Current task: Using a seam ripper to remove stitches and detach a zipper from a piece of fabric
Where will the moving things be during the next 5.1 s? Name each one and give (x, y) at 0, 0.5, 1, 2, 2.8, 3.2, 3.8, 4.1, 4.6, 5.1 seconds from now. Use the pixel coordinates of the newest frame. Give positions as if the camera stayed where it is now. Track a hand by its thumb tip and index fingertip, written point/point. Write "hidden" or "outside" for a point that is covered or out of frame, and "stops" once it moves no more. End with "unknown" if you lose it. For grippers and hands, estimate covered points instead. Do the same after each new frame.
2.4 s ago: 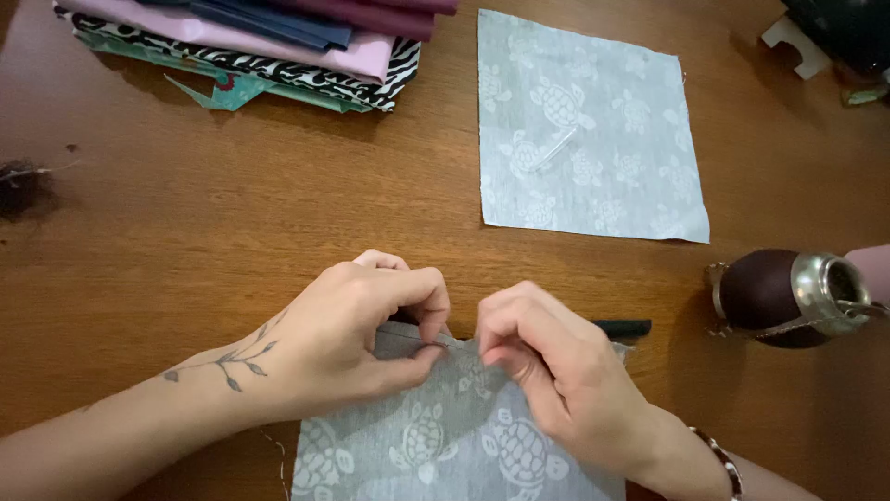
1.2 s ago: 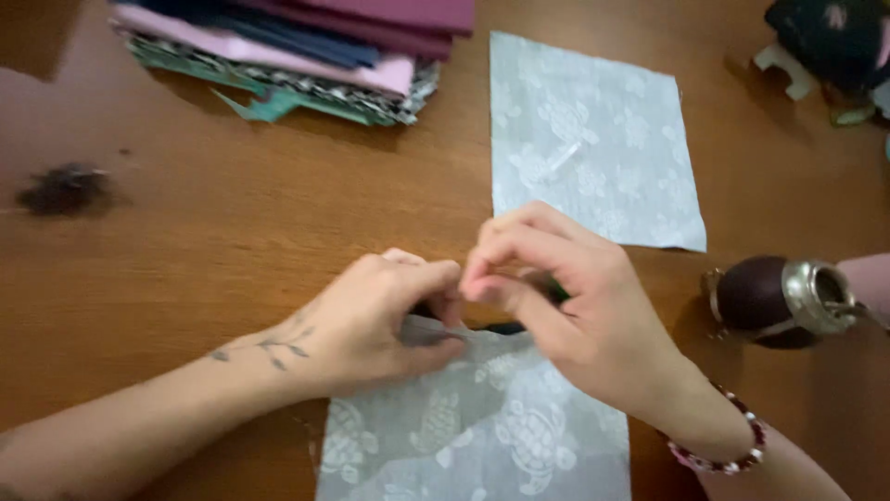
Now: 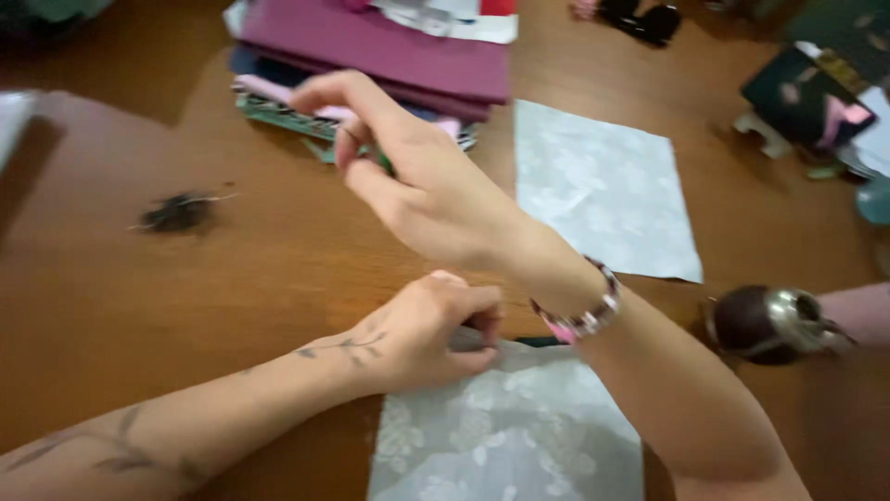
green-handled seam ripper: (385, 163) (597, 299) (569, 285) (544, 295) (538, 298) (536, 304) (552, 293) (550, 293) (546, 295) (540, 302)
grey turtle-print fabric with black zipper: (503, 438) (520, 429) (522, 414) (518, 400) (516, 405) stops
left hand: (487, 350)/(484, 338) (516, 353)/(515, 346) (495, 333)/(513, 333) (498, 346)/(513, 317) (492, 349)/(505, 316) (496, 347)/(502, 324) (505, 345)/(502, 327) (499, 335)/(498, 324) stops
right hand: (357, 166)/(294, 110) (607, 290)/(582, 281) (563, 292)/(543, 286) (542, 298)/(528, 292) (533, 303)/(521, 301) (527, 311)/(516, 313) (547, 300)/(535, 300) (542, 299)/(530, 301) (538, 302)/(528, 304) (529, 311)/(522, 318)

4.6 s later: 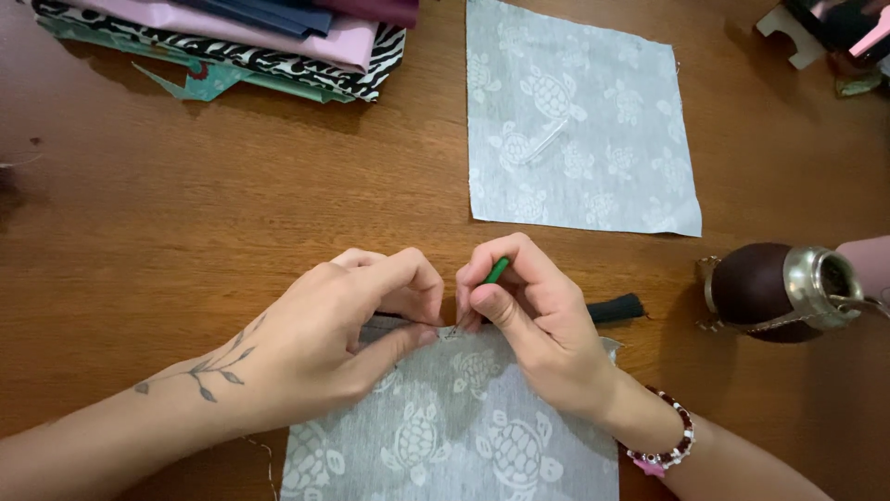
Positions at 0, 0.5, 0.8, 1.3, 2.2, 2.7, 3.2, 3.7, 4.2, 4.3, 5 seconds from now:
green-handled seam ripper: (492, 277) (485, 287) (488, 289) (495, 277) (495, 278) (484, 287) (491, 281) (483, 281) (507, 269) (528, 266) hidden
right hand: (479, 290)/(470, 288) (468, 303)/(462, 307) (474, 306)/(466, 314) (480, 291)/(474, 294) (478, 292)/(474, 295) (469, 301)/(465, 306) (476, 295)/(471, 297) (468, 296)/(462, 302) (495, 283)/(481, 287) (517, 281)/(494, 288) (459, 334)/(464, 338)

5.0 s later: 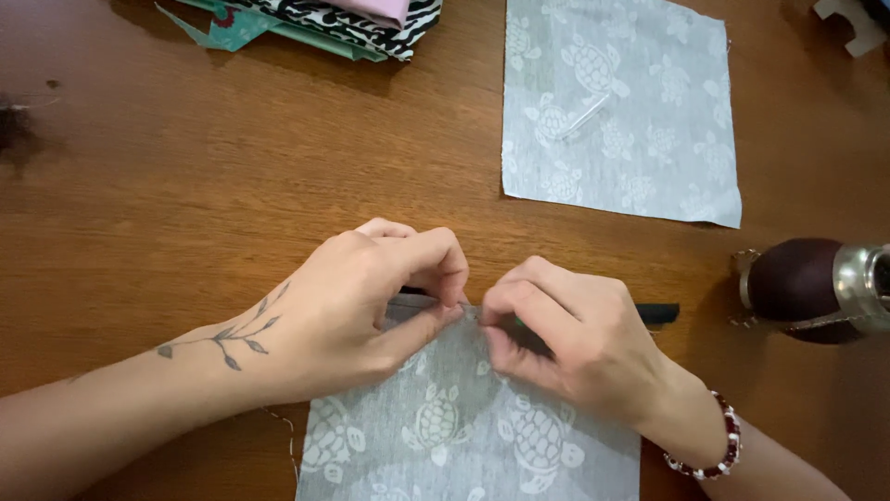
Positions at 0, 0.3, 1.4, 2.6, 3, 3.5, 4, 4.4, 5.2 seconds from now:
green-handled seam ripper: hidden hidden (576, 283) hidden hidden hidden hidden hidden outside
grey turtle-print fabric with black zipper: (473, 417) (473, 417) (478, 422) (484, 418) (487, 417) (472, 427) (470, 430) (481, 423) (488, 406)
left hand: (452, 311)/(443, 304) (453, 312)/(444, 305) (444, 326)/(448, 317) (436, 294)/(456, 304) (436, 286)/(453, 288) (415, 270)/(452, 257) (400, 271)/(439, 266) (422, 265)/(418, 261) (431, 263)/(447, 242)
right hand: (488, 316)/(494, 321) (475, 336)/(502, 312) (525, 289)/(530, 285) (6, 64)/outside (340, 323)/(316, 292) (412, 370)/(400, 339) (434, 333)/(434, 335) outside outside

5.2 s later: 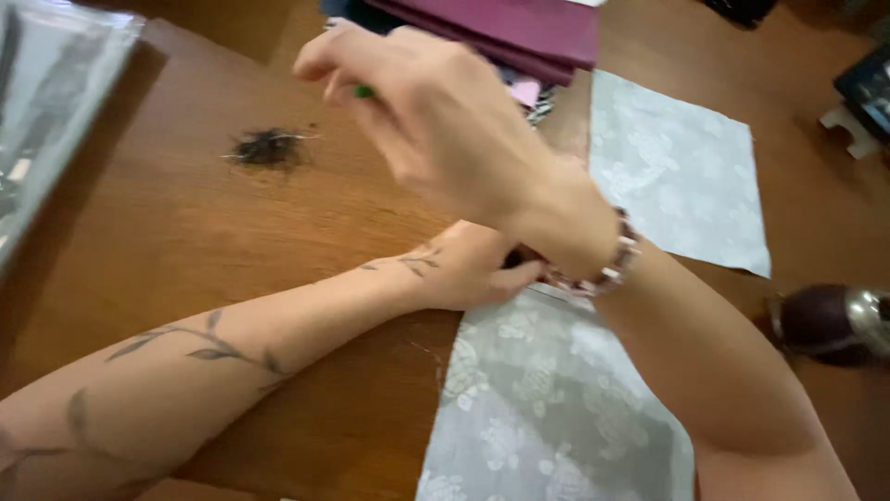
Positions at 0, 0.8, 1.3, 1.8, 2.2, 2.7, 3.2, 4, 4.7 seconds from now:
green-handled seam ripper: (364, 92) (775, 319) (578, 405) (474, 454) (463, 452) (461, 452) (464, 447) (467, 444) (465, 478)
loose pale thread strand: (439, 365) (439, 365) (436, 370) (432, 375) (430, 380) (431, 411) (434, 444) (440, 455) outside
left hand: (542, 266)/(549, 255) (552, 265)/(562, 269) (442, 387)/(446, 372) (433, 370)/(444, 361) (417, 365)/(406, 383) (423, 401)/(415, 422) (431, 475)/(442, 454) (430, 493)/outside outside
right hand: (349, 95)/(310, 77) (749, 315)/(702, 296) (569, 421)/(548, 410) (481, 467)/(498, 474) (468, 469)/(488, 465) (467, 477)/(479, 461) (471, 470)/(483, 465) (471, 463)/(490, 469) (457, 458)/(475, 464)

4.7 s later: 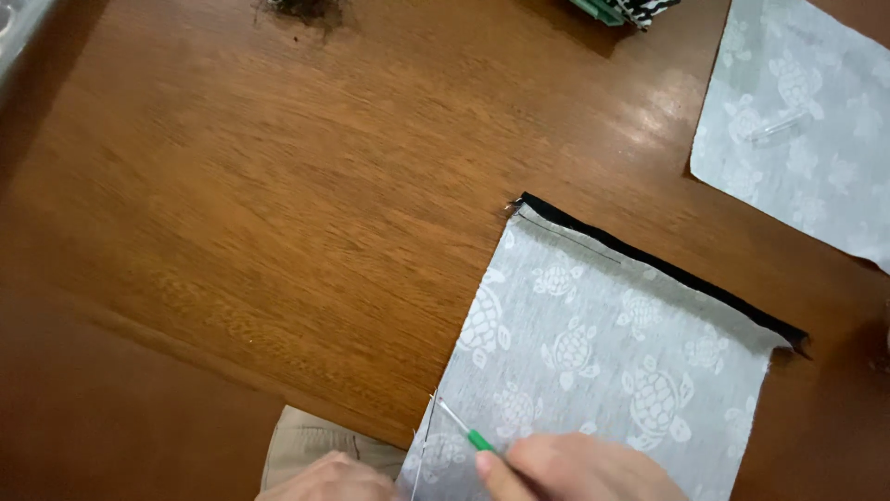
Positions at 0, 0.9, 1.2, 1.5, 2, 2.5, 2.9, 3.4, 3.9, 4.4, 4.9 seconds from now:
green-handled seam ripper: (474, 437) (467, 440) (458, 443) (453, 439) (453, 435) (459, 428) (529, 452) (587, 457) (768, 484) (816, 405) (776, 335)
loose pale thread strand: (424, 443) (398, 441) (406, 452) (425, 440) (436, 413) (442, 412) (401, 303) (269, 53) hidden hidden hidden
left hand: (369, 462)/(376, 482) (367, 444)/(381, 449) (393, 462)/(389, 465) (403, 449)/(416, 479) (382, 441)/(431, 464) (411, 465)/(407, 490) (366, 240)/(379, 276) outside (527, 128)/(562, 73) (607, 235)/(607, 246) (627, 255)/(618, 248)
right hand: (470, 412)/(489, 425) (467, 454)/(484, 449) (449, 459)/(471, 452) (447, 454)/(466, 452) (459, 445)/(462, 469) (456, 446)/(459, 459) (526, 474)/(555, 472) (603, 442)/(596, 421) (784, 487)/(746, 467) (871, 428)/(784, 435) (743, 245)/(698, 227)

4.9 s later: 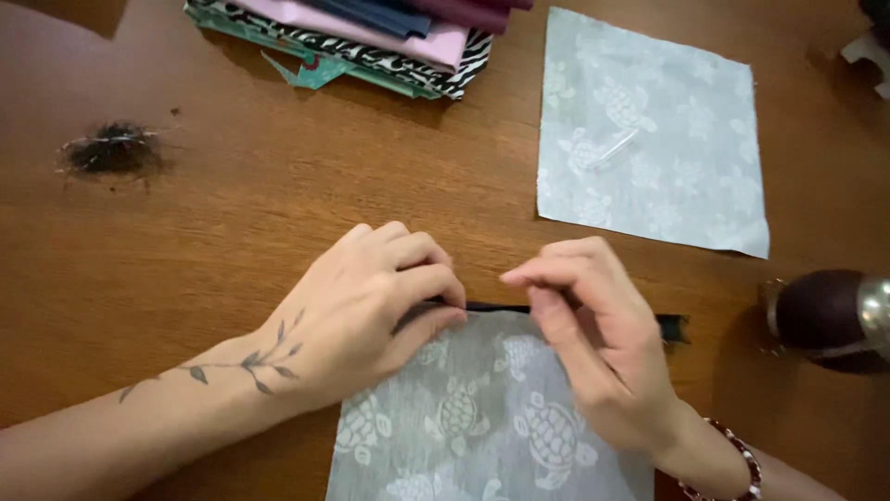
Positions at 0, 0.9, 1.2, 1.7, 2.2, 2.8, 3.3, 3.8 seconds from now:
green-handled seam ripper: (600, 363) (518, 268) (506, 267) (507, 269) (499, 267) (488, 265) stops
left hand: (464, 316)/(457, 310) (455, 321)/(457, 289) (452, 323)/(457, 289) (454, 323)/(457, 287) (457, 323)/(458, 288) (446, 319)/(442, 282) stops
right hand: (542, 291)/(506, 280) (514, 295)/(486, 294) (504, 286)/(481, 292) (496, 286)/(479, 293) (505, 284)/(480, 308) (480, 271)/(470, 288) (478, 259)/(468, 288) (475, 258)/(468, 291)

